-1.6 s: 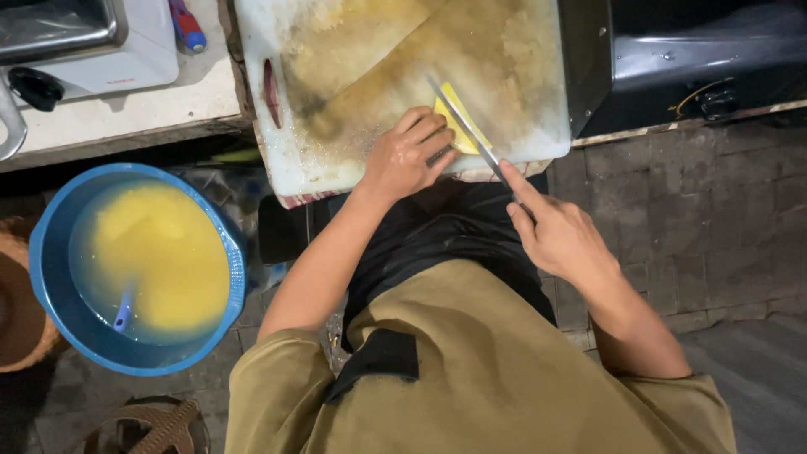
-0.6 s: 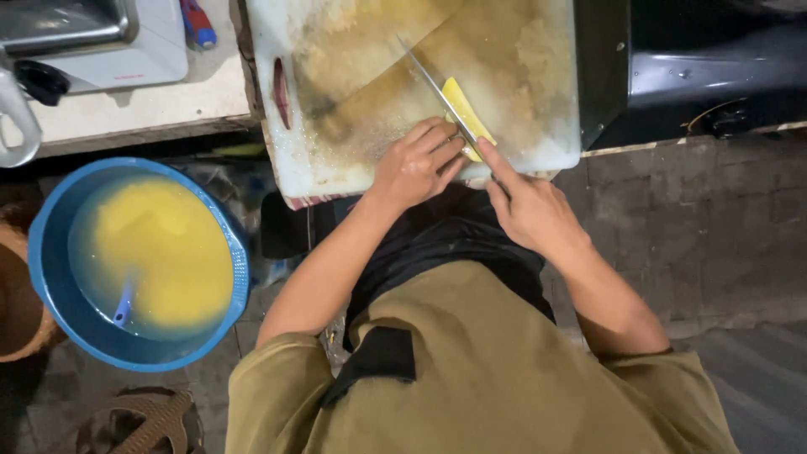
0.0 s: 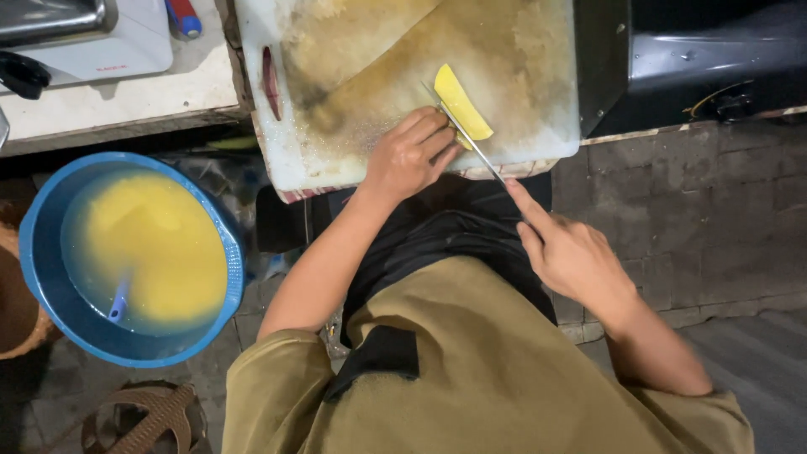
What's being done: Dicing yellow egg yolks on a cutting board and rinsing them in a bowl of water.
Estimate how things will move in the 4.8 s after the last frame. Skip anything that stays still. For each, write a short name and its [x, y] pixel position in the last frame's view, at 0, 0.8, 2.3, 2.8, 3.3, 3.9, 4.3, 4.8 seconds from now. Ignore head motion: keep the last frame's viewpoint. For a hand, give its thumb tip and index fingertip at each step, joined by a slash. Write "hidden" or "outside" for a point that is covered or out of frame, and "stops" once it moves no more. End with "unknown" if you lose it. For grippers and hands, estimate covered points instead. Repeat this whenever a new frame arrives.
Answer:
kitchen knife with dark handle: [485, 160] [537, 108] [511, 147] [511, 145] [508, 144] [514, 146] [511, 146] [518, 141]
left hand: [460, 144]/[454, 136] [458, 139]/[464, 75] [451, 142]/[447, 101] [450, 145]/[452, 102] [449, 145]/[456, 101] [450, 144]/[460, 102] [450, 147]/[460, 101] [446, 151]/[454, 111]
right hand: [524, 231]/[510, 187] [551, 186]/[563, 133] [528, 216]/[535, 171] [528, 213]/[534, 171] [524, 215]/[532, 173] [527, 217]/[535, 174] stops

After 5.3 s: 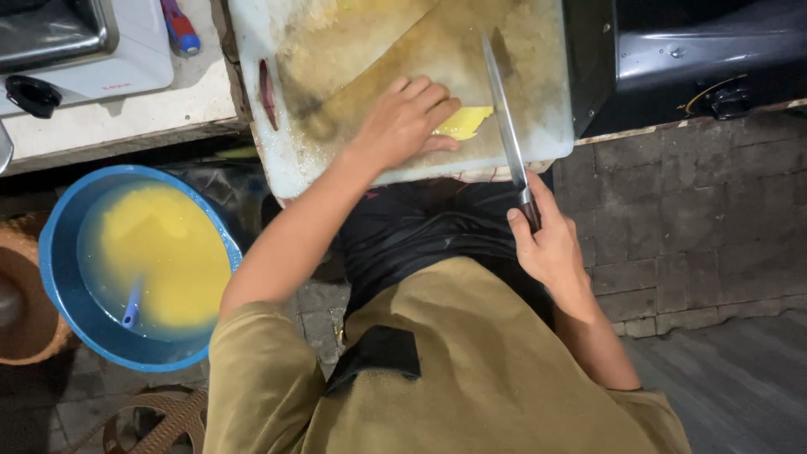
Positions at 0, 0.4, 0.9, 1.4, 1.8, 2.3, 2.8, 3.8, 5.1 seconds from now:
kitchen knife with dark handle: [511, 143] [496, 143] [479, 148] [471, 149] [462, 134] [442, 114] [430, 108] [415, 101] [399, 105]
yellow food slice: [460, 122] [443, 140] [436, 145] [448, 141] [448, 140] [442, 136] [436, 139] [431, 140] [424, 136]
left hand: [460, 152]/[455, 105] [432, 172]/[411, 138] [428, 164]/[420, 141] [453, 153]/[450, 139] [451, 154]/[449, 137] [448, 151]/[445, 132] [439, 155]/[431, 139] [438, 157]/[430, 139] [420, 155]/[413, 141]
right hand: [515, 213]/[528, 172] [510, 206]/[511, 166] [497, 215]/[498, 175] [496, 208]/[485, 164] [487, 191]/[476, 147] [477, 178]/[462, 128] [469, 173]/[453, 125] [449, 158]/[432, 108] [437, 162]/[415, 109]

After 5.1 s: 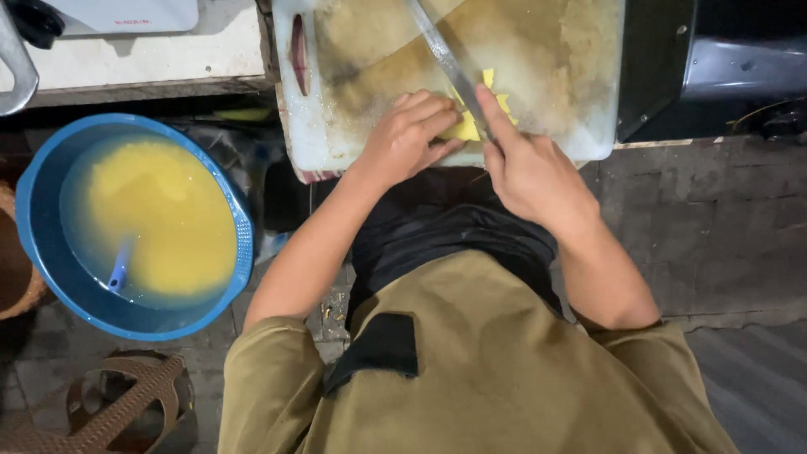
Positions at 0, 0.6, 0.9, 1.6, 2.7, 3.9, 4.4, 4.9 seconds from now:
kitchen knife with dark handle: [462, 84] [459, 85] [452, 95] [446, 88] [437, 98] [452, 106] [597, 186] [529, 120]
yellow food slice: [473, 121] [478, 115] [480, 108] [484, 106] [476, 105] [491, 96] [489, 118] [497, 107]
left hand: [464, 141]/[460, 125] [461, 140]/[453, 121] [457, 137]/[454, 122] [446, 135]/[452, 126] [438, 134]/[441, 129] [506, 138]/[522, 139] [490, 90]/[502, 77] [508, 92]/[469, 44]
right hand: [493, 151]/[478, 90] [489, 154]/[475, 94] [477, 167]/[472, 118] [472, 153]/[460, 97] [461, 165]/[455, 113] [503, 181]/[532, 156] [619, 253]/[642, 227] [534, 183]/[541, 153]

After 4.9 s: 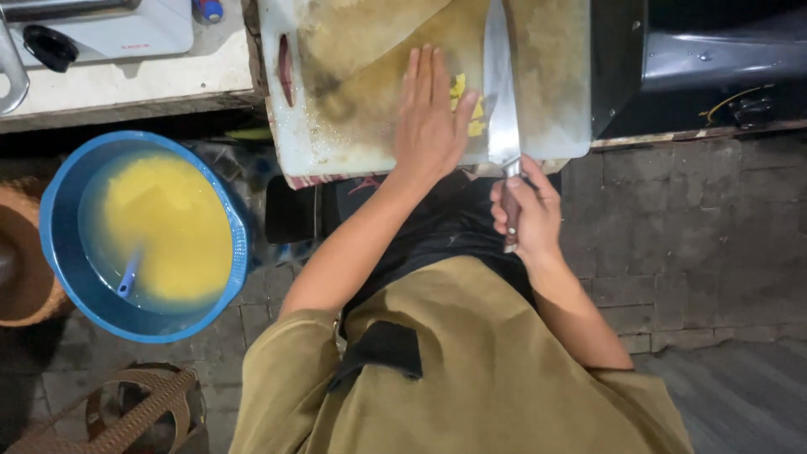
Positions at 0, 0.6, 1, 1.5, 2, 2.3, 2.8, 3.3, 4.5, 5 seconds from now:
kitchen knife with dark handle: [503, 120] [454, 119] [436, 142] [325, 157] [250, 287] [416, 153] [530, 157] [458, 162] [425, 108] [414, 113]
yellow food slice: [467, 107] [454, 106] [451, 86] [285, 90] [161, 250] hidden hidden hidden hidden hidden
left hand: [473, 91]/[437, 50] [467, 85]/[460, 57] [468, 77]/[457, 43] [315, 88]/[287, 66] [115, 249]/[125, 248] [163, 240]/[168, 240] [148, 181]/[150, 176] [430, 120]/[428, 89] [130, 190]/[132, 183] [118, 215]/[101, 239]
right hand: [511, 180]/[519, 152] [431, 190]/[446, 150] [424, 209]/[453, 155] [348, 240]/[347, 174] [333, 305]/[286, 285] [477, 236]/[457, 181] [555, 221]/[553, 175] [486, 222]/[480, 179] [444, 198]/[447, 148] [445, 198]/[445, 146]

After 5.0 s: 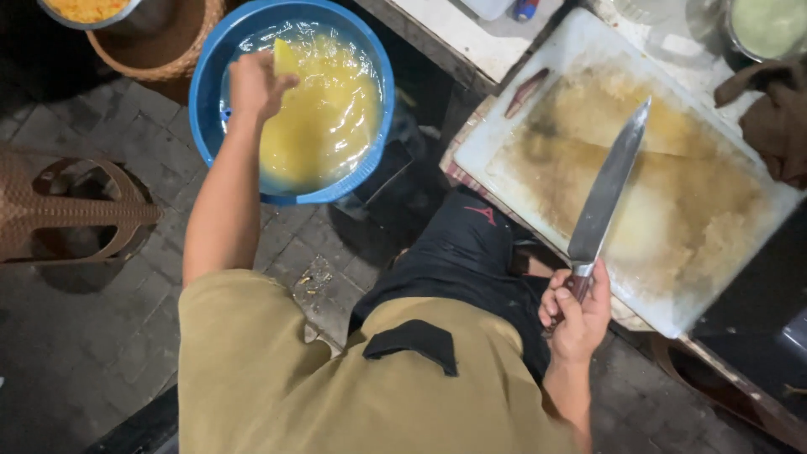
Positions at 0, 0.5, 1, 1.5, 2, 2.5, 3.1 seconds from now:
kitchen knife with dark handle: [596, 217] [686, 266] [658, 292] [668, 265] [651, 264] [674, 222] [656, 246]
yellow food slice: [285, 59] [544, 126] [639, 227] [634, 234] [631, 235] [629, 232] [636, 236]
left hand: [298, 77]/[274, 83] [515, 133]/[526, 124] [630, 210]/[659, 206] [603, 252]/[632, 234] [609, 248]/[632, 233] [608, 251]/[624, 235] [608, 252]/[626, 229]
right hand: [560, 291]/[595, 258] [629, 321]/[669, 305] [616, 343]/[650, 327] [635, 323]/[656, 301] [619, 326]/[645, 291] [635, 279]/[667, 243] [625, 307]/[654, 269]

